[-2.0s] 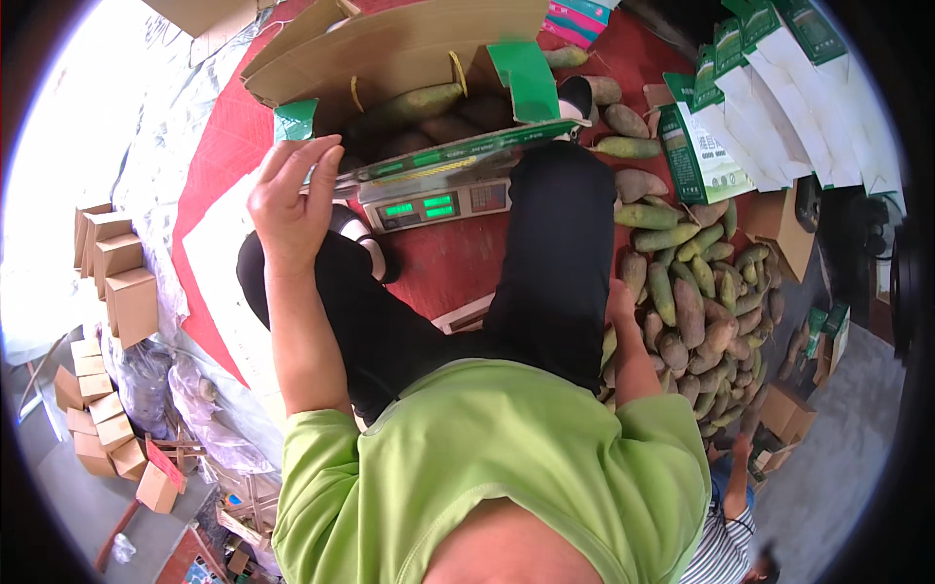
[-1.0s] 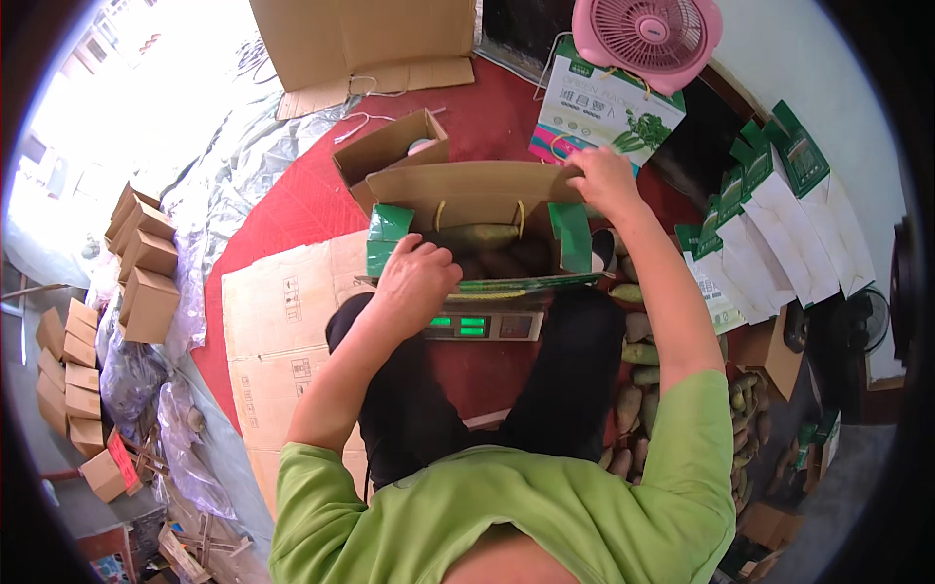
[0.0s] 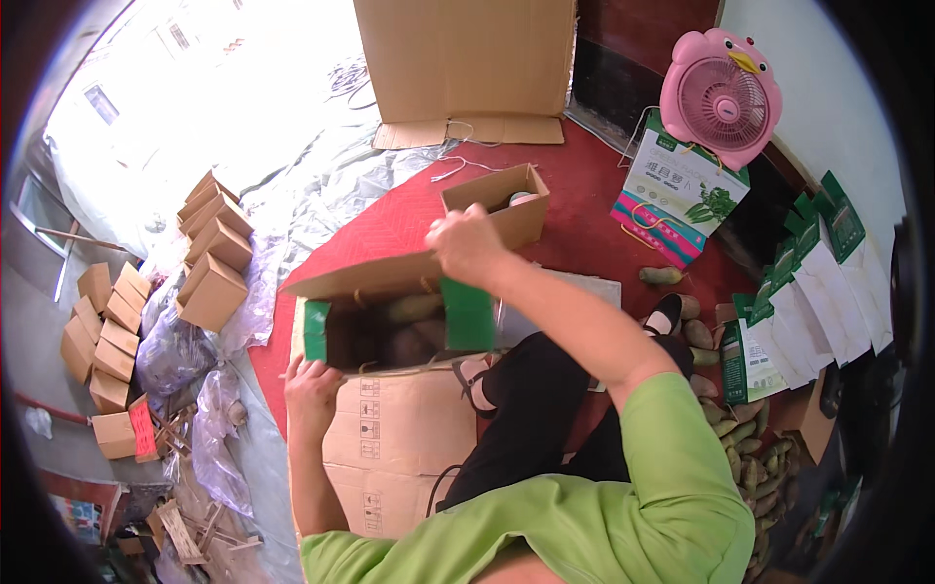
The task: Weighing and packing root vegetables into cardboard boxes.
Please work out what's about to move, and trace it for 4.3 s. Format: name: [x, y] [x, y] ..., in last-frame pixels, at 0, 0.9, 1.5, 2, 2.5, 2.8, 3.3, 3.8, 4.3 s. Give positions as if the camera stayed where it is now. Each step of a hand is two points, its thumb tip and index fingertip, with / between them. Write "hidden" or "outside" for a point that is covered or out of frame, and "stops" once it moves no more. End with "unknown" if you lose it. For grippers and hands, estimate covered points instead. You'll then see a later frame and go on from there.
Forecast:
green-flapped carton filled with radishes: [397, 318] [346, 472] [383, 480] stops
green and white carton with yellow handles: [828, 289] [828, 289] [828, 289] [828, 289] [828, 289] [828, 289] [828, 289] [832, 266] [821, 282]
green and white carton: [859, 263] [859, 263] [859, 263] [859, 263] [859, 263] [863, 269] [862, 272] [871, 291] [871, 291]
left hand: [341, 381]/[338, 384] [314, 448]/[308, 441] [580, 346]/[585, 337] [572, 352]/[576, 341] [563, 349]/[562, 341] [558, 349]/[555, 342] [560, 349]/[559, 341] [567, 347]/[564, 342] [572, 358]/[568, 348]
right hand: [444, 252]/[440, 250] [388, 394]/[394, 389] [656, 276]/[654, 273] [751, 311]/[751, 309] [835, 271]/[849, 265] [851, 246]/[863, 228] [869, 293]/[878, 277] [839, 252]/[847, 243] [817, 230]/[827, 220]

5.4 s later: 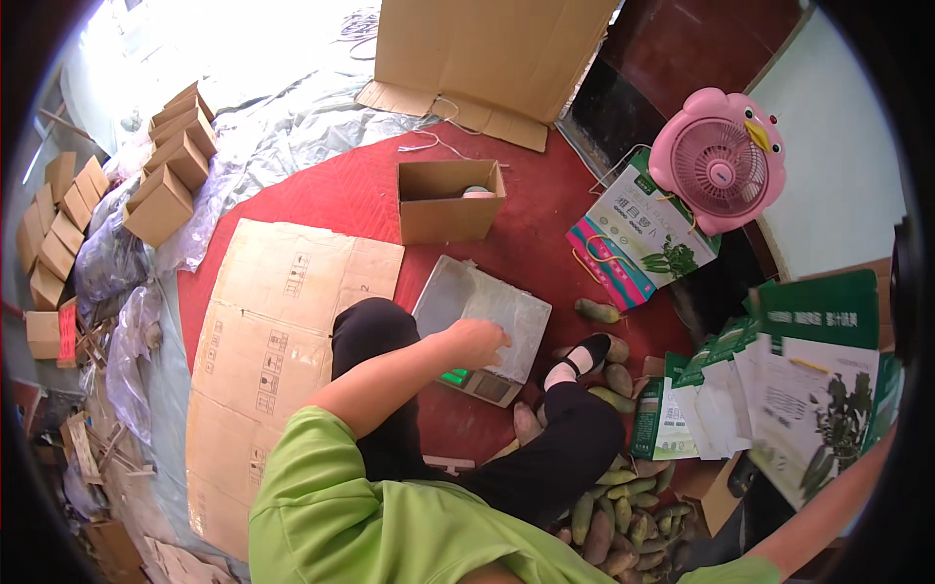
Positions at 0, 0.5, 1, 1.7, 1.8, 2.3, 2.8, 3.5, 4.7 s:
green and white carton with yellow handles: hidden [626, 251] [514, 232] [526, 296] [521, 290] [521, 303] [518, 304] [495, 289] [497, 291]
left hand: [496, 363]/[506, 346] [499, 358]/[515, 314] [422, 286]/[426, 282] [434, 293]/[446, 291] [432, 286]/[438, 284] [471, 325]/[495, 306] [453, 308]/[459, 280] [410, 283]/[401, 256] [430, 304]/[445, 298]

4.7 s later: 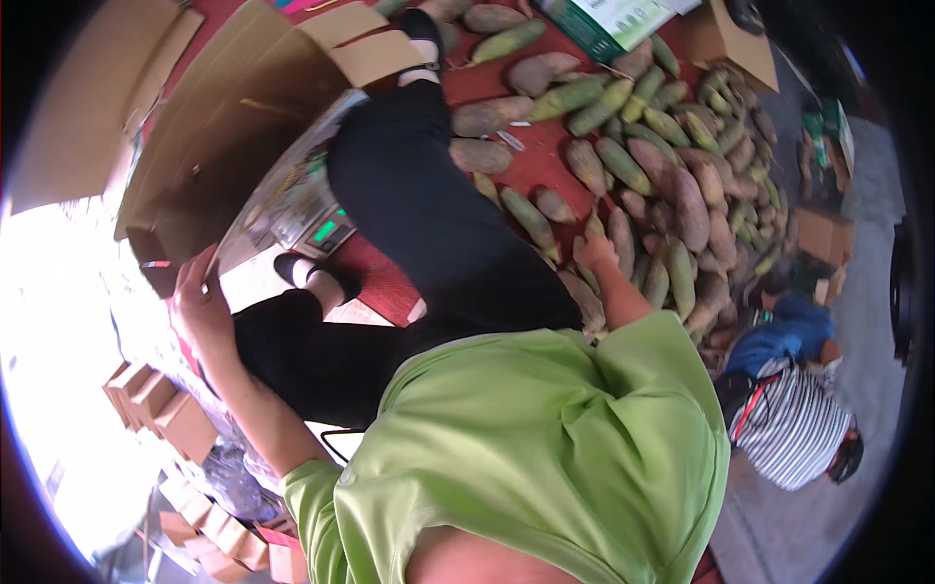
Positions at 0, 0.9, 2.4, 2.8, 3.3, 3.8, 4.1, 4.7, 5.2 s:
green and white carton with yellow handles: [248, 153] [231, 170] [252, 155] [249, 148] [241, 157] [234, 155] [231, 162] [247, 166] [256, 151]
small brown radish: [555, 204] [555, 204] [555, 204] [555, 204] [506, 209] [468, 186] [438, 27] hidden hidden
brownish radish: [587, 272] [575, 173] hidden hidden hidden hidden hidden hidden hidden
right hand: [577, 250]/[590, 235] [580, 164]/[588, 135] [512, 69]/[509, 52] [562, 194]/[559, 179] [554, 208]/[552, 190] [560, 160]/[571, 134] [498, 42]/outside [373, 34]/[364, 2] [568, 211]/[570, 205]

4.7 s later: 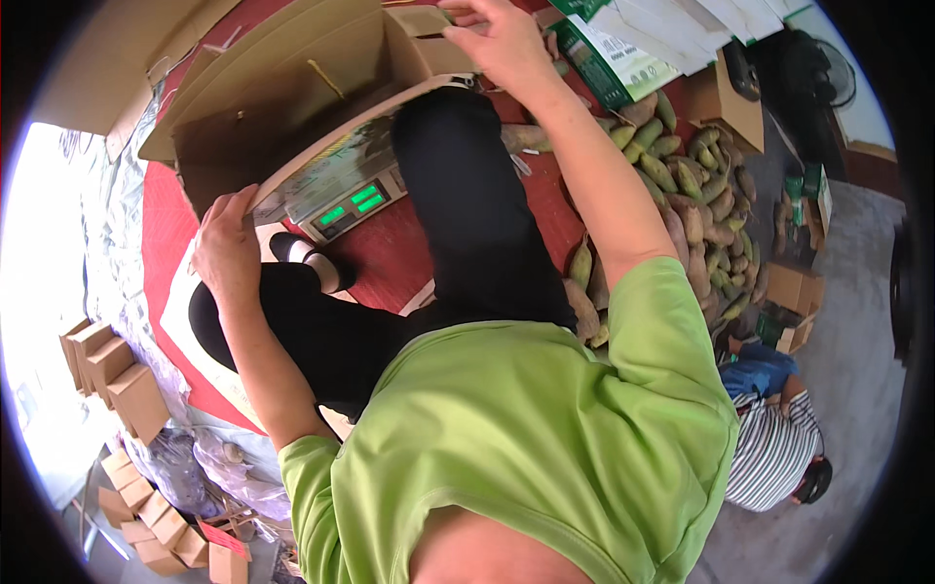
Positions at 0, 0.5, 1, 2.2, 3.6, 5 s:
plump brown radish: [581, 310] [581, 310] [582, 303] outside hidden hidden
large purplish-brown radish: [675, 237] [675, 237] [675, 237] hidden [665, 251] outside
right hand: [456, 33]/[457, 5] [559, 237]/[561, 233] [559, 291]/[562, 283] [481, 13]/outside [621, 212]/[634, 192] [420, 45]/outside

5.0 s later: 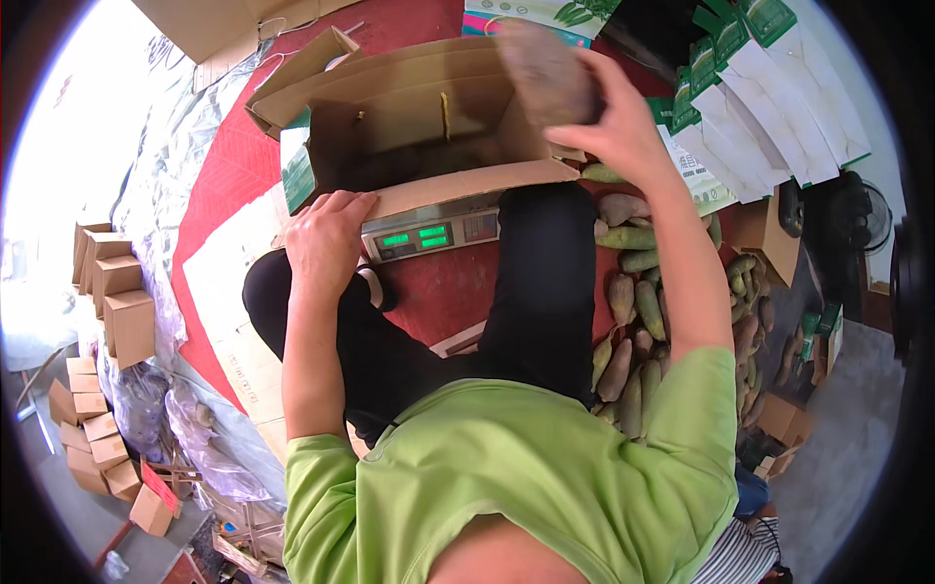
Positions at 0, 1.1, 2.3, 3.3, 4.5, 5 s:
large purplish-brown radish: [548, 76] [467, 142] stops
thick green radish: hidden hidden [649, 379] [676, 299] hidden hidden
left hand: [357, 217]/[371, 198] [341, 204]/[354, 187] [335, 200]/[350, 183] [355, 210]/[369, 193] [339, 201]/[352, 185] [335, 199]/[345, 183]
right hand: [557, 132]/[572, 56] [601, 267]/[601, 254] [639, 390]/[647, 383] [696, 303]/[715, 282] [605, 315]/[606, 309] [556, 350]/[568, 340]

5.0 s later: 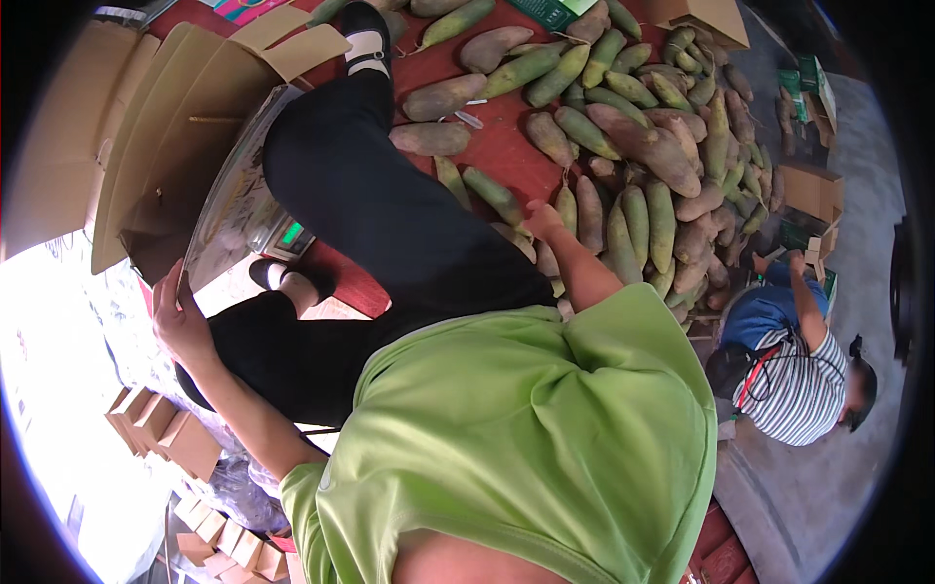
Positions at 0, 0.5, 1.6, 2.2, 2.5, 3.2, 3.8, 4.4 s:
green and white carton with yellow handles: [202, 161] [191, 164] [176, 191] [190, 178] [196, 174] [201, 153] [198, 187] [166, 187]
long green radish: [494, 196] [491, 194] outside [233, 162] stops
left hand: [182, 280]/[178, 263] [186, 292]/[183, 266] [194, 283]/[189, 265] [184, 279]/[181, 264] [177, 287]/[173, 273] [157, 296]/[156, 279] [169, 277]/[165, 265] [195, 282]/[180, 283]
right hand: [519, 224]/[528, 206] [506, 223]/[523, 202] [448, 35]/outside [432, 60]/[431, 41] [529, 172]/[529, 166] [540, 198]/[552, 181] [551, 189]/[557, 174] [555, 189]/[555, 195]

